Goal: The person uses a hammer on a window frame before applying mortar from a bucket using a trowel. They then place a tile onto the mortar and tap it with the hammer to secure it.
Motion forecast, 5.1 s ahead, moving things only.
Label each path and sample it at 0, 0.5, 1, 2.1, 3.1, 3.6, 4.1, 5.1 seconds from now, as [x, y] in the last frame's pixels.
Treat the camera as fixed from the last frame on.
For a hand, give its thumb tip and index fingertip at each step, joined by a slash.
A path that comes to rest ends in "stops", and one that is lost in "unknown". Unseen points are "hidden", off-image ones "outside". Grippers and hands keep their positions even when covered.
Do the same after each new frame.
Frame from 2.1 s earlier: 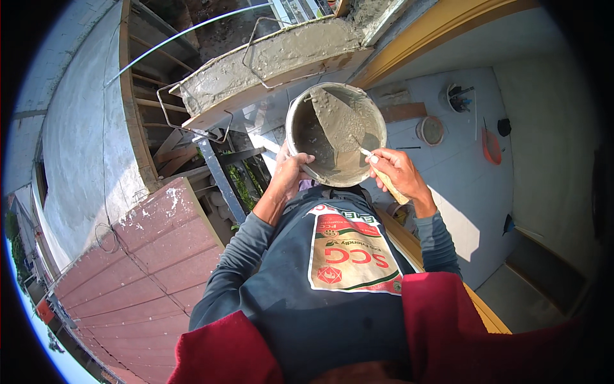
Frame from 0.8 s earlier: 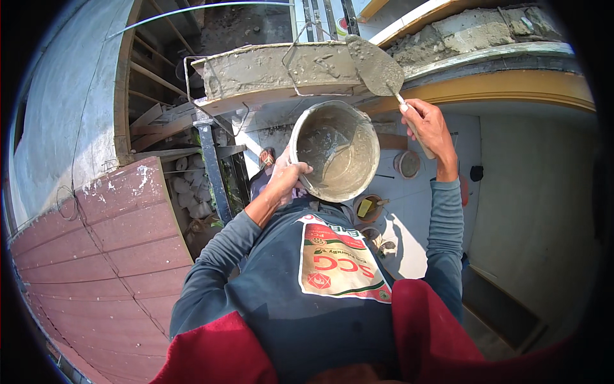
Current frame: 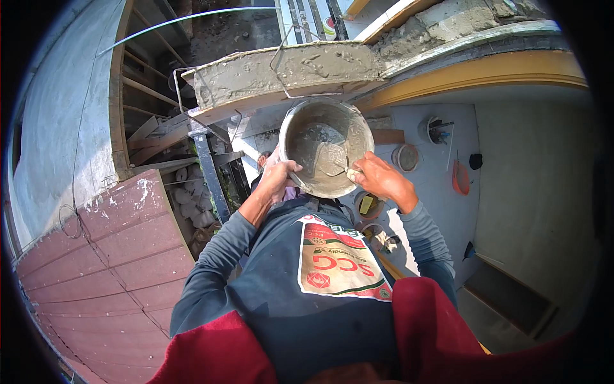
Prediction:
grey mortar bucket: [326, 148] [321, 153] [318, 152] [333, 160] [352, 175] [355, 172] [359, 170] [350, 173]
wooden-handled trowel: [343, 166] [338, 172] [334, 172] [337, 184] [347, 199] [349, 194] stops
left hand: [298, 168]/[296, 143] [292, 172]/[290, 148] [290, 171]/[288, 144] [310, 164]/[314, 151] [357, 176]/[353, 164] [358, 172]/[355, 160] [361, 170]/[359, 159] [344, 173]/[341, 166]
right hand: [356, 172]/[359, 165] [322, 55]/[318, 51] [324, 55]/[321, 53] [389, 180]/[389, 177] [356, 210]/[355, 210] [361, 216]/[362, 216] [364, 209]/[365, 210] [387, 200]/[383, 202]

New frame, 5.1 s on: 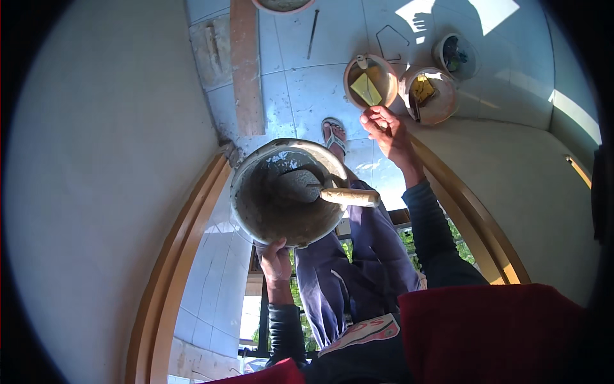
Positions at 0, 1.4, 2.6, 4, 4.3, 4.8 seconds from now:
grey mortar bucket: [289, 193] [243, 330] [243, 348] [241, 338] stops
wooden-handled trowel: [324, 193] [235, 322] [253, 379] outside outside outside
left hand: [280, 242]/[273, 222] [264, 342]/[241, 320] [263, 354]/[240, 337] [260, 345]/[236, 325] stops
right hand: [362, 119]/[366, 116] [259, 334]/[257, 322] outside/[271, 382] outside outside outside

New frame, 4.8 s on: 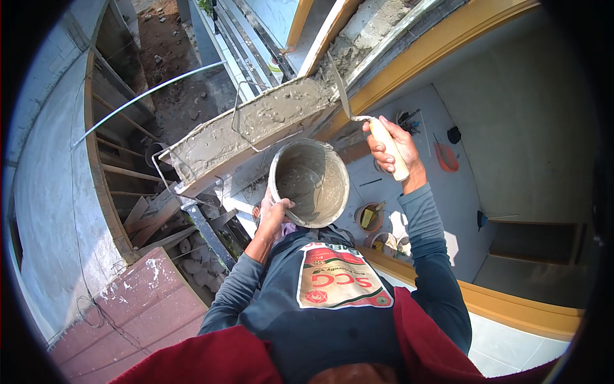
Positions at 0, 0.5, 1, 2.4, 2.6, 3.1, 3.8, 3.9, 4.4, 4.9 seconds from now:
wooden-handled trowel: [353, 117] [368, 100] [361, 100] [335, 113] [338, 118] [320, 133] [337, 126] [330, 128] [343, 164] [337, 176]
right hand: [383, 115]/[364, 127] [357, 133]/[363, 119] [353, 128]/[359, 114] [343, 144]/[345, 133] [347, 137]/[345, 133] [338, 141]/[329, 145] [351, 131]/[339, 137] [345, 131]/[332, 138] [367, 186]/[367, 179] [349, 192]/[351, 192]

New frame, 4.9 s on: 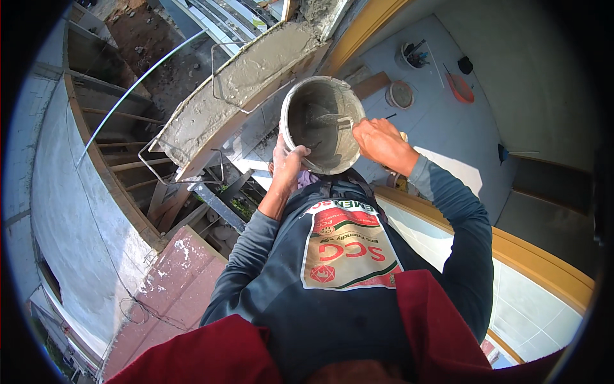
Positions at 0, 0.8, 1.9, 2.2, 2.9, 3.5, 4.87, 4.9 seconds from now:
wooden-handled trowel: [345, 122] [353, 137] [343, 99] [374, 50] [364, 37] [349, 115] [349, 120] [347, 126]
left hand: [306, 152]/[293, 125] [311, 153]/[297, 127] [301, 157]/[286, 133] [304, 157]/[288, 134] [306, 153]/[296, 130] [312, 152]/[302, 125] [318, 160]/[300, 136] [318, 162]/[298, 138]
right hand: [362, 139]/[364, 138] [376, 141]/[374, 149] [374, 77]/[362, 100] [415, 47]/[396, 60] [356, 66]/[364, 56] [369, 131]/[370, 131] [366, 135]/[371, 136] [366, 138]/[370, 140]

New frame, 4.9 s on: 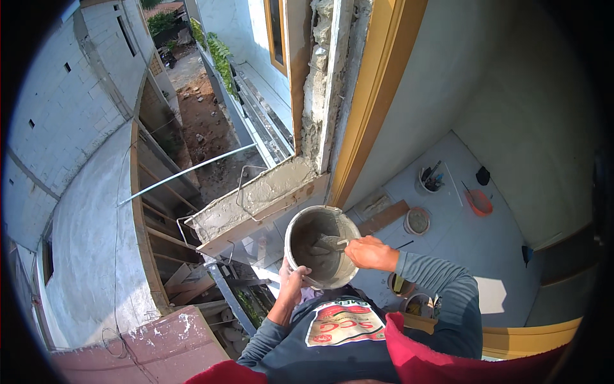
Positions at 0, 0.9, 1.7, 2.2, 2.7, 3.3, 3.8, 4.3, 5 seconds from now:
grey mortar bucket: [322, 247] [323, 264] [287, 262] [299, 263] [312, 244] [298, 252] [277, 257] [267, 258] [295, 250]
wooden-handled trowel: [338, 244] [355, 268] [318, 264] [374, 68] [353, 229] [336, 255] [314, 261] [298, 179] [339, 238]
left hand: [308, 270]/[297, 250] [318, 294]/[299, 276] [275, 296]/[263, 278] [285, 293]/[275, 274] [296, 274]/[286, 253] [290, 288]/[276, 266] [265, 290]/[254, 269] [256, 293]/[246, 274] [279, 281]/[270, 259]
right hand: [353, 255]/[357, 257] [364, 262]/[367, 265] [341, 259]/[338, 269] [413, 65]/[387, 75] [382, 242]/[387, 235] [348, 249]/[358, 250] [337, 259]/[337, 266] [336, 148]/[321, 182] [359, 254]/[372, 244]

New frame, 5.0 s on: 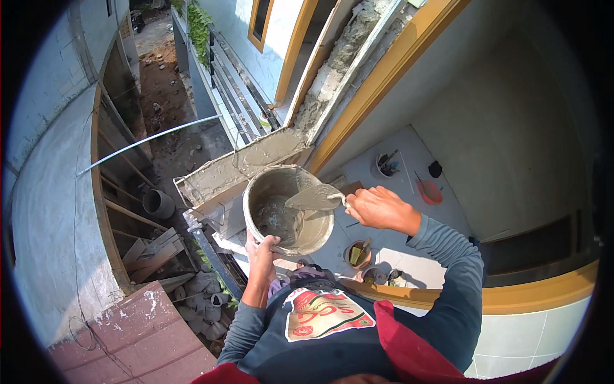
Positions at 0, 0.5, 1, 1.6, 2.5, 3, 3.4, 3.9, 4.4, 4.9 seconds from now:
grey mortar bucket: [289, 210] [282, 216] [283, 216] [288, 219] [284, 222] [270, 225] [284, 218] [299, 210] [295, 216] [281, 222]
wooden-handled trowel: [332, 199] [342, 105] [360, 115] [307, 198] [314, 225] [322, 196] [434, 50] [331, 179] [316, 204] [316, 225]
left hand: [275, 238]/[263, 220] [268, 246]/[255, 226] [269, 244]/[257, 225] [285, 244]/[274, 226] [272, 252]/[258, 233] [259, 259]/[242, 237] [272, 247]/[259, 229] [286, 237]/[275, 218] [282, 244]/[266, 220] [268, 252]/[254, 234]
right hand: [350, 211]/[358, 204] [359, 100]/[346, 113] [379, 123]/[369, 133] [326, 212]/[327, 211] [332, 225]/[330, 231] [357, 173]/[351, 197] [461, 55]/[444, 62] [345, 200]/[347, 195] [336, 206]/[339, 204] [334, 225]/[330, 230]

